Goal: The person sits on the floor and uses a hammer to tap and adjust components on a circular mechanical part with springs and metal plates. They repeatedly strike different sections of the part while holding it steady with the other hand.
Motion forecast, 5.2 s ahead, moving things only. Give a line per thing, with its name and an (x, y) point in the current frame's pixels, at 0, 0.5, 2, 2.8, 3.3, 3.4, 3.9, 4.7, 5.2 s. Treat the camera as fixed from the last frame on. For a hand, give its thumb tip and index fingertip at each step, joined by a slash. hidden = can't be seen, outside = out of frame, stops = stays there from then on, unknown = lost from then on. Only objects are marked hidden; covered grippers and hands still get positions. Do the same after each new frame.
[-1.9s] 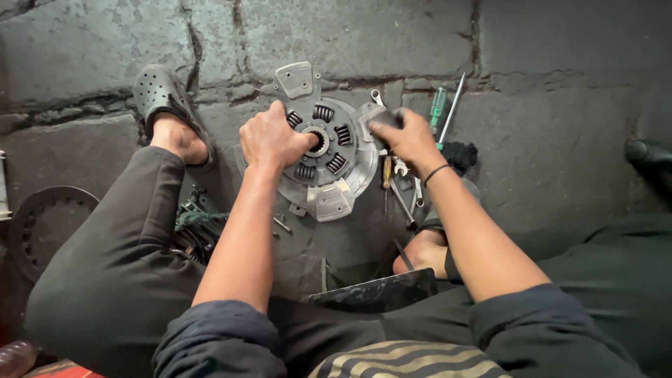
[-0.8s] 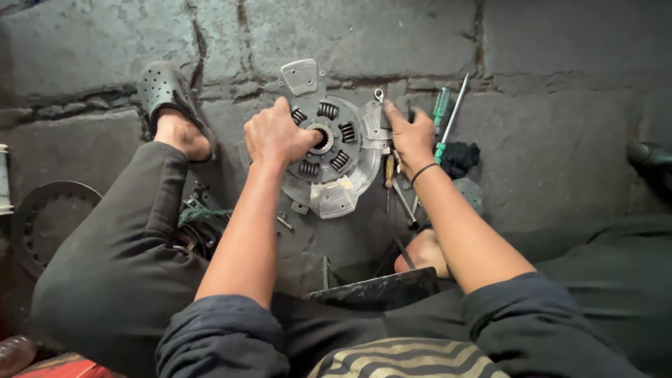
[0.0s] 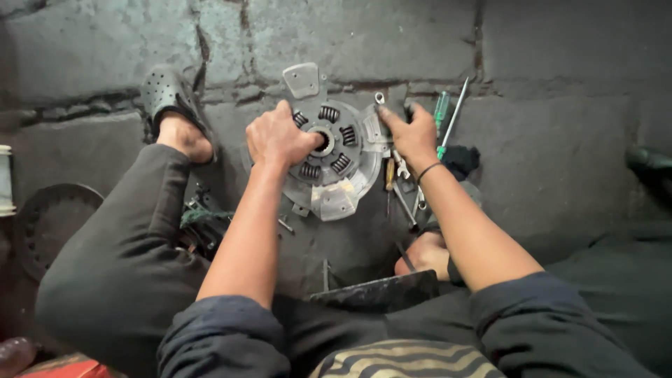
folded dark gray sandpaper: (400, 113) (397, 112) (378, 121) (399, 111) (402, 113) (377, 118) (377, 121) (402, 113) (383, 118)
right hand: (382, 112)/(396, 115) (378, 110)/(393, 110) (367, 123)/(377, 127) (385, 107)/(399, 119) (383, 105)/(402, 111) (367, 123)/(373, 121) (367, 128)/(376, 129) (385, 109)/(384, 116) (374, 121)/(379, 124)

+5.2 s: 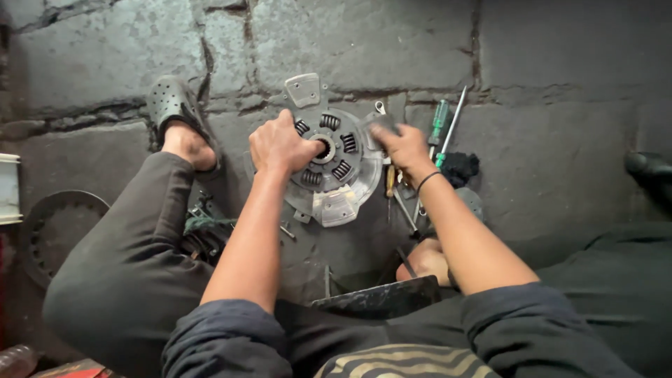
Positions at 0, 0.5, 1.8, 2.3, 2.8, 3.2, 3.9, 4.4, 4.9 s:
right hand: (373, 129)/(378, 132) (368, 130)/(372, 138) (371, 133)/(376, 138) (366, 134)/(369, 139) (372, 125)/(378, 133) (364, 133)/(368, 141) (366, 154)/(364, 130) (360, 170)/(372, 131) (360, 184)/(367, 138)

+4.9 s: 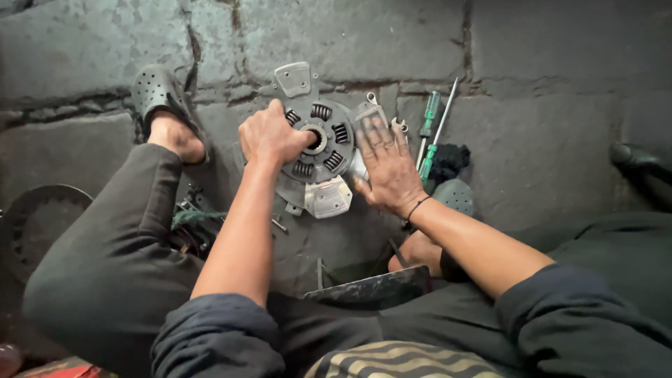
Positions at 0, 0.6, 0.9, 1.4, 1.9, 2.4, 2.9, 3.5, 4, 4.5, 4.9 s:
folded dark gray sandpaper: (368, 118) (368, 117) (366, 123) (368, 115) (375, 120) (366, 114) (370, 133) (374, 159) (376, 156) (380, 124) (369, 114)
right hand: (355, 177)/(362, 130) (357, 178)/(361, 130) (357, 164)/(368, 120) (359, 175)/(360, 130) (360, 161)/(374, 115) (362, 172)/(360, 127) (369, 155)/(361, 144) (380, 169)/(354, 125) (376, 164)/(359, 128) (369, 127)/(389, 124) (358, 118)/(384, 115)

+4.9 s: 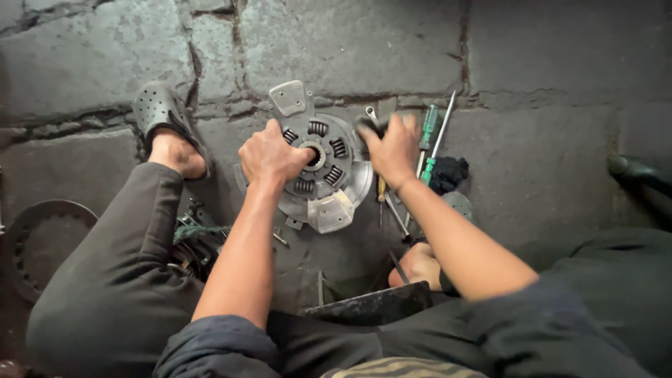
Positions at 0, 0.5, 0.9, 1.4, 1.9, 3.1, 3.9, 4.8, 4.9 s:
folded dark gray sandpaper: (371, 126) (377, 142) (379, 144) (373, 129) (377, 149) (362, 176) (357, 187) (361, 190) (362, 190)
right hand: (359, 130)/(385, 127) (364, 147)/(386, 148) (365, 148)/(388, 148) (357, 131)/(380, 132) (364, 151)/(387, 146) (364, 202)/(367, 181) (360, 207)/(364, 192) (371, 192)/(371, 189) (371, 193)/(372, 190)

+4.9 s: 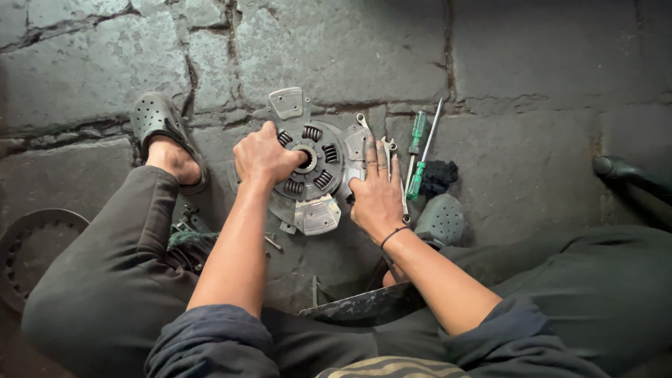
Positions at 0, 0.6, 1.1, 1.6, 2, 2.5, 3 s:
folded dark gray sandpaper: (352, 193) (356, 176) (359, 161) (348, 164) (341, 165) (342, 169) (345, 171)
right hand: (360, 197)/(361, 193) (362, 192)/(363, 182) (352, 164)/(359, 156) (341, 170)/(350, 165) (332, 171)/(345, 169) (330, 173)/(345, 169) (331, 177)/(346, 173)

